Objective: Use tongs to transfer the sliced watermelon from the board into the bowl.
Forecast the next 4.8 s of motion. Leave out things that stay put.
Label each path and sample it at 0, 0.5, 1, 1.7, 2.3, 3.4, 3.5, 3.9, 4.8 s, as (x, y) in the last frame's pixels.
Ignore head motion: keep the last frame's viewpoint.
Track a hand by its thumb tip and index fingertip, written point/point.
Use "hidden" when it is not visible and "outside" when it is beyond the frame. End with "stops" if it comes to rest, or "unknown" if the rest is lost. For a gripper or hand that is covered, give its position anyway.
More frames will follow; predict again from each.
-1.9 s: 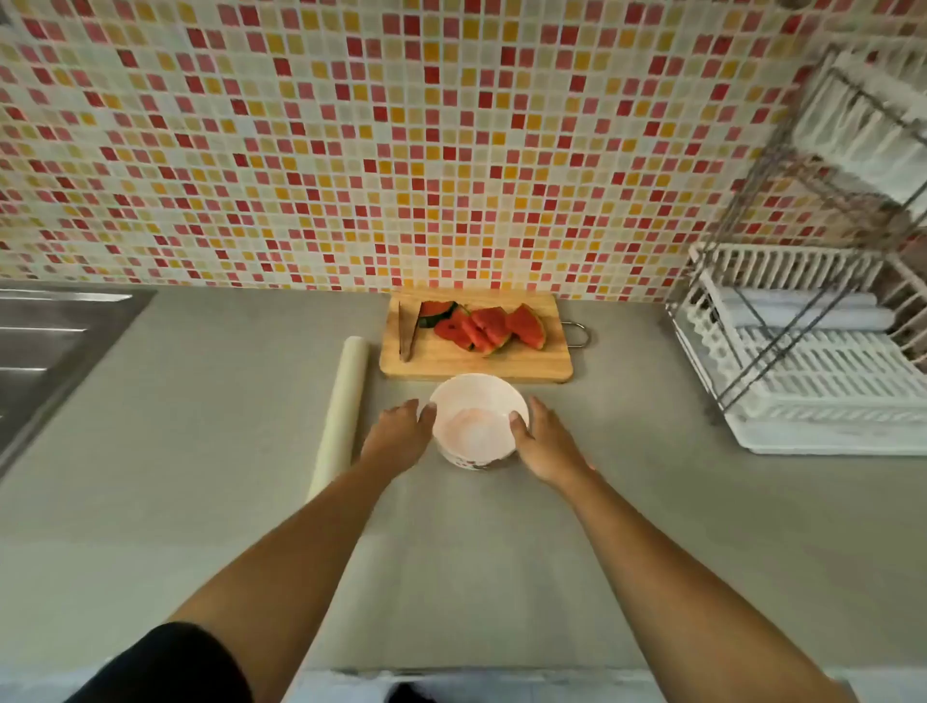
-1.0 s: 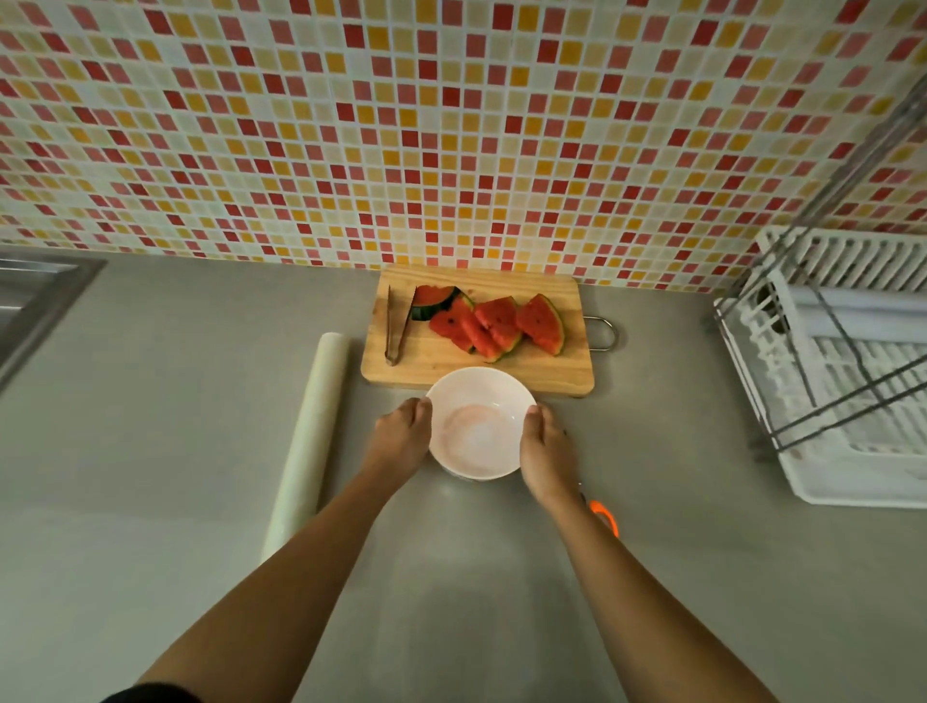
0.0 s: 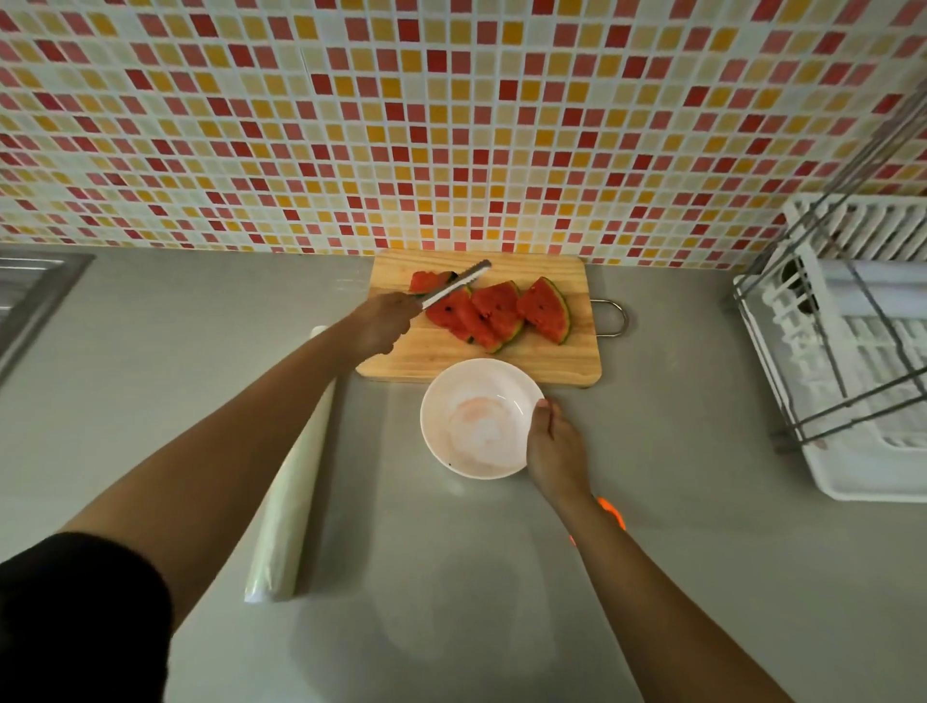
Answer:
metal tongs: (446, 287) (529, 320) (528, 309) (460, 425) (450, 334) (470, 327) (457, 345) (444, 443) (433, 334)
watermelon slice: (545, 310) (547, 310) (551, 302) (502, 432) (484, 437) (484, 437) (484, 437) (484, 437) hidden
watermelon slice: (498, 307) (498, 307) (498, 307) (498, 307) (498, 307) (508, 311) (504, 323) (495, 426) (491, 437)
left hand: (426, 297)/(427, 319) (512, 319)/(502, 329) (515, 305)/(506, 315) (438, 416)/(428, 432) (444, 327)/(411, 348) (444, 339)/(440, 349) (429, 358)/(427, 373) (414, 448)/(412, 475) (415, 334)/(407, 365)

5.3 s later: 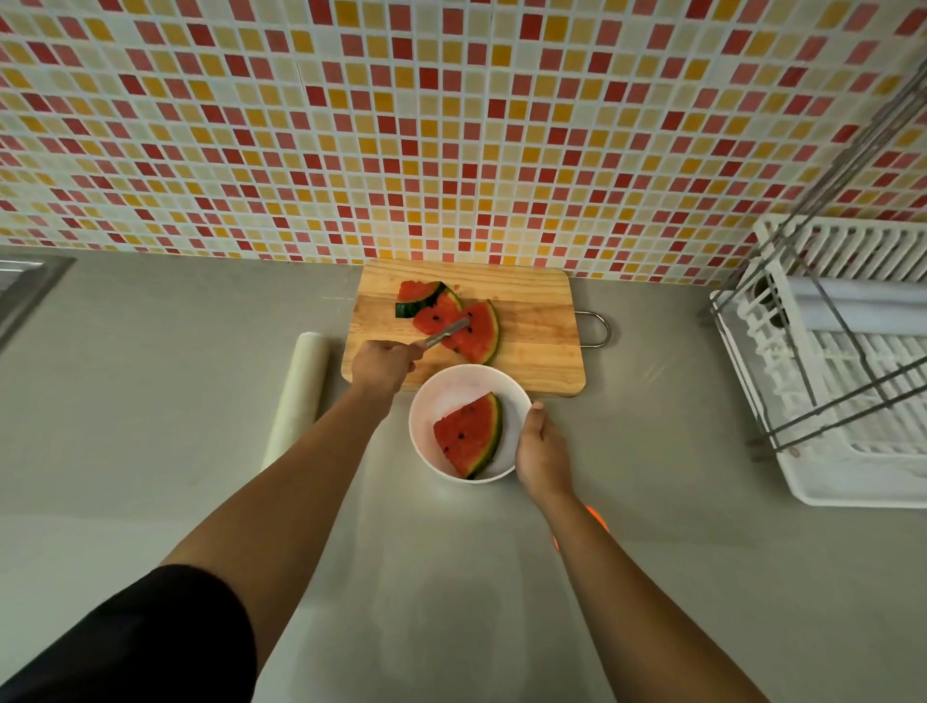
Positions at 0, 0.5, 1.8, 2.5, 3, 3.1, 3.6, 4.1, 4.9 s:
metal tongs: (440, 335) (421, 413) (430, 429) (414, 409) (394, 335) (400, 330) (417, 331) (433, 327) (401, 323)
watermelon slice: (475, 332) (470, 412) (452, 426) (448, 435) stops
watermelon slice: (437, 313) (437, 313) (437, 313) (437, 313) (437, 313) (437, 313) (474, 312) (486, 314) (433, 312)
left hand: (424, 345)/(418, 353) (392, 428)/(389, 453) (433, 411)/(381, 423) (409, 402)/(372, 432) (384, 335)/(378, 365) (389, 334)/(383, 360) (401, 334)/(401, 349) (403, 327)/(401, 336) (376, 326)/(377, 341)

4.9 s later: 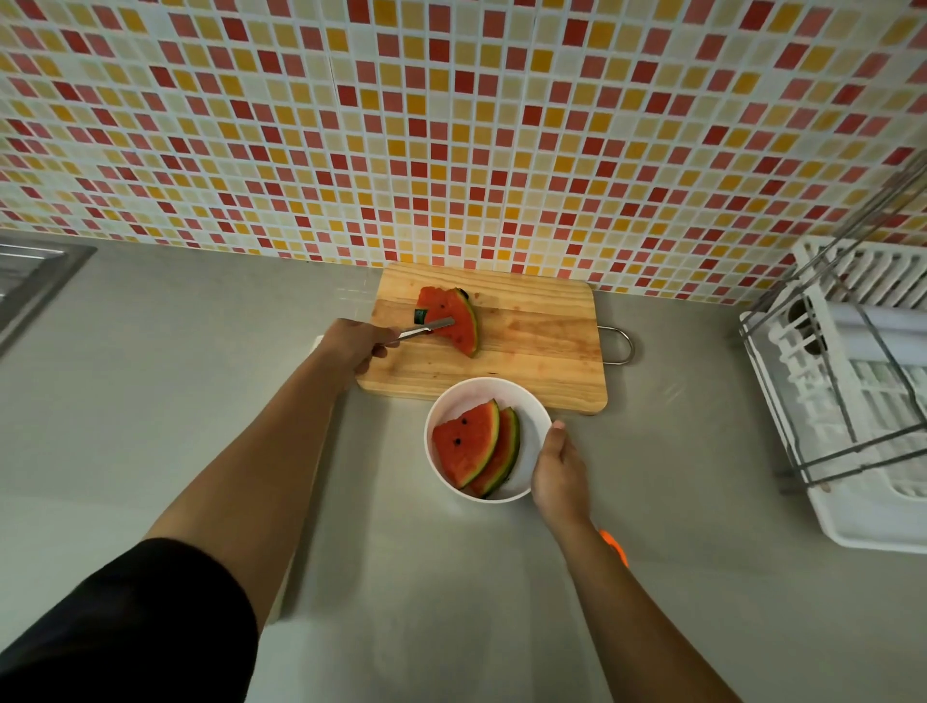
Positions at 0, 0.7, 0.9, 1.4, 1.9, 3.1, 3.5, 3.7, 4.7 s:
metal tongs: (420, 330) (428, 408) (434, 396) (467, 429) (395, 324) (411, 336) (426, 328) (435, 374) (408, 339)
watermelon slice: (455, 322) (480, 437) (474, 437) (478, 425) (464, 430) stops
small watermelon slice with dark rind: (430, 302) (430, 302) (430, 302) (430, 302) (441, 304) (467, 328) (469, 319) (491, 365) (507, 536)
left hand: (395, 332)/(395, 348) (419, 382)/(402, 393) (419, 366)/(397, 384) (451, 433)/(444, 424) (385, 326)/(377, 357) (395, 340)/(386, 358) (406, 326)/(400, 346) (403, 384)/(404, 400) (386, 362)/(389, 383)

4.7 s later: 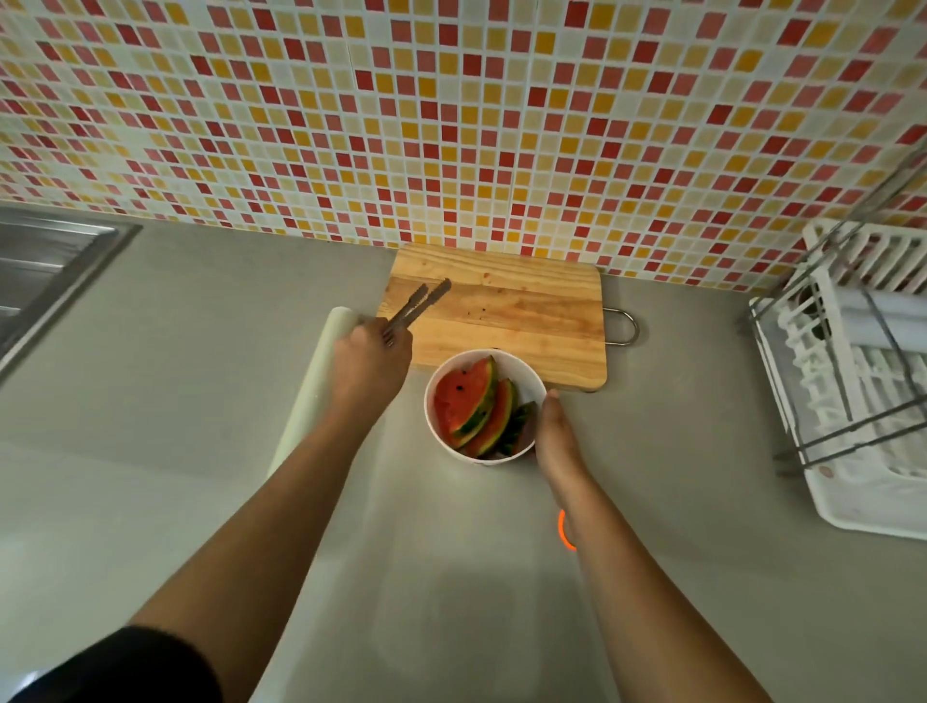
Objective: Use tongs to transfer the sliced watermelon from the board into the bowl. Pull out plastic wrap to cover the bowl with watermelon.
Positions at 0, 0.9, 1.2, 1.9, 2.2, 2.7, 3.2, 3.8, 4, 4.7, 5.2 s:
white bowl: (485, 406) (488, 408) (479, 405) (458, 473) (459, 482) stops
metal tongs: (413, 309) (424, 288) (422, 300) stops
roll of plastic wrap: (306, 410) (306, 410) (306, 410) (306, 410) (310, 428) (327, 428) (364, 374) (489, 290) (512, 295) (528, 321) (509, 292)
left hand: (390, 327)/(393, 348) (417, 303)/(411, 311) (405, 354)/(448, 379) (371, 432)/(394, 435) (278, 413)/(288, 426) (323, 408)/(327, 423) (346, 362)/(359, 367) (486, 297)/(468, 256) (513, 294)/(499, 227) (552, 336)/(522, 255) (521, 292)/(516, 228)
right hand: (553, 390)/(528, 400) (569, 391)/(536, 391) (570, 395)/(523, 385) (558, 453)/(509, 442) (563, 449)/(508, 443) (565, 445)/(505, 448) (561, 409)/(539, 388) (534, 296)/(544, 256) (584, 133)/(596, 112) (653, 80)/(644, 84) (627, 84)/(676, 19)

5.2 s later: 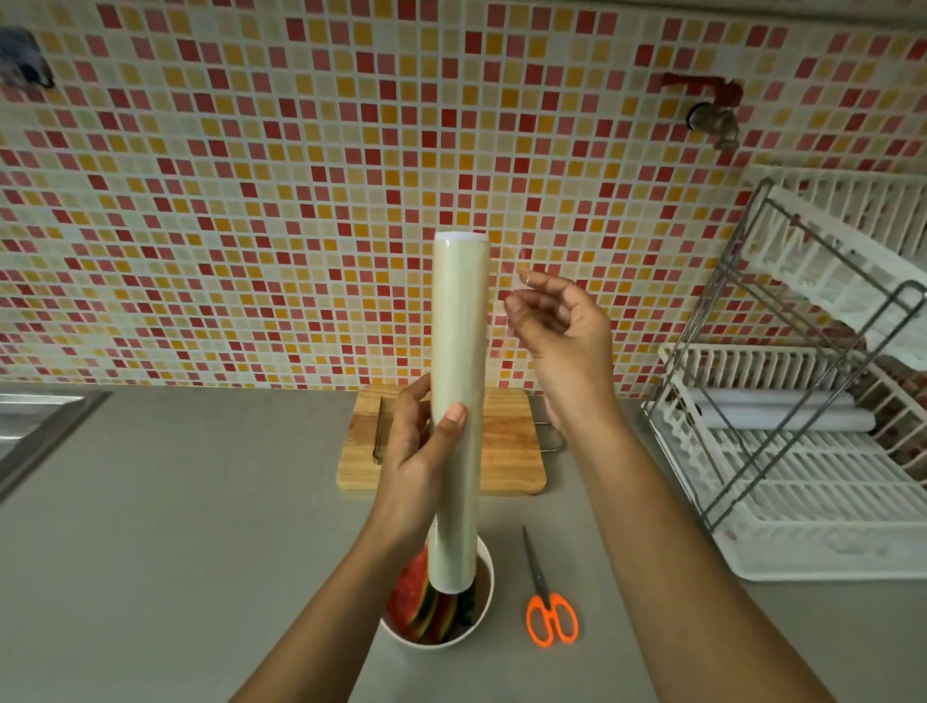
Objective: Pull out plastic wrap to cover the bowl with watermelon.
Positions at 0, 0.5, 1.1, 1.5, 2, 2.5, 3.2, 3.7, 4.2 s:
roll of plastic wrap: (458, 412) (434, 393) (439, 350) (425, 327) (417, 308) (425, 364) (430, 497) (424, 525) (396, 578)
left hand: (465, 409)/(457, 372) (442, 393)/(434, 359) (440, 357)/(429, 323) (427, 342)/(419, 309) (419, 325)/(410, 298) (429, 351)/(425, 334) (446, 447)/(433, 450) (444, 488)/(421, 494) (425, 535)/(399, 534)
right hand: (506, 297)/(522, 272) (479, 358)/(486, 356) (474, 408)/(478, 403) (459, 449)/(467, 449) (451, 465)/(458, 473) (491, 458)/(481, 450) (489, 430)/(481, 450) (505, 464)/(497, 491) (498, 523)/(496, 550)

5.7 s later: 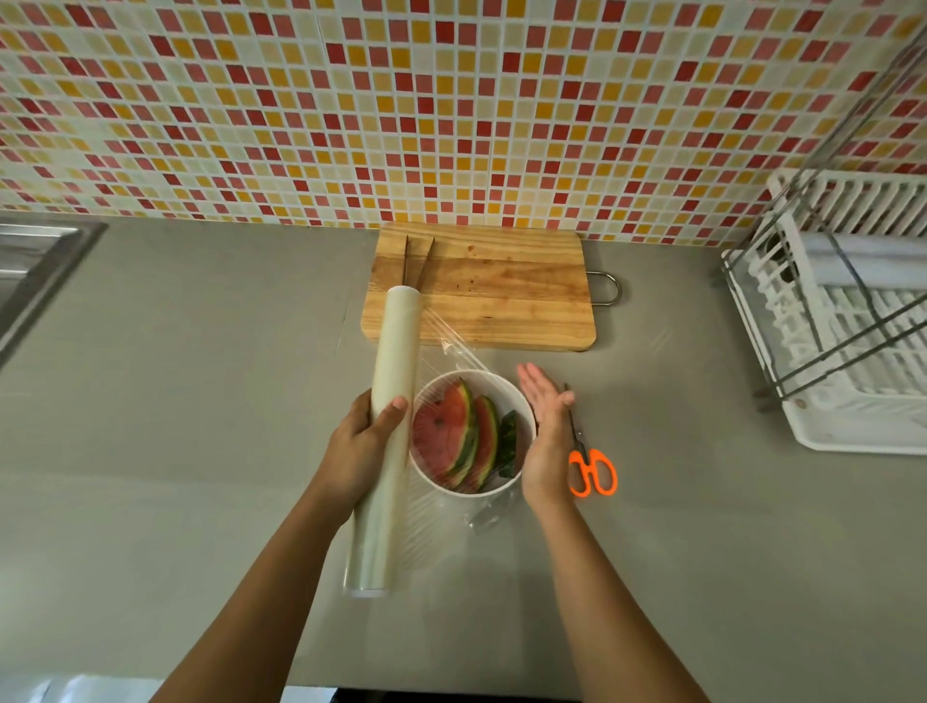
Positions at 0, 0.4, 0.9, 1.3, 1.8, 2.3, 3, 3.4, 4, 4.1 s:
white bowl: (472, 433) (472, 433) (472, 433) (470, 433) (497, 413) (501, 402) stops
roll of plastic wrap: (387, 439) (387, 440) (386, 441) (377, 450) (405, 430) (409, 413) (404, 409) stops
left hand: (398, 397)/(392, 389) (397, 396)/(392, 388) (399, 393)/(377, 406) (394, 418)/(379, 416) (432, 438)/(405, 415) (430, 469)/(407, 449) (411, 476)/(409, 471) (395, 471)/(390, 494) stops
right hand: (566, 387)/(526, 366) (559, 397)/(520, 389) (540, 401)/(505, 402) (530, 407)/(505, 415) (551, 387)/(536, 387) (558, 380)/(534, 384) (558, 380)/(540, 377) (559, 378)/(537, 376) (590, 455)/(598, 439) (580, 475)/(601, 462)

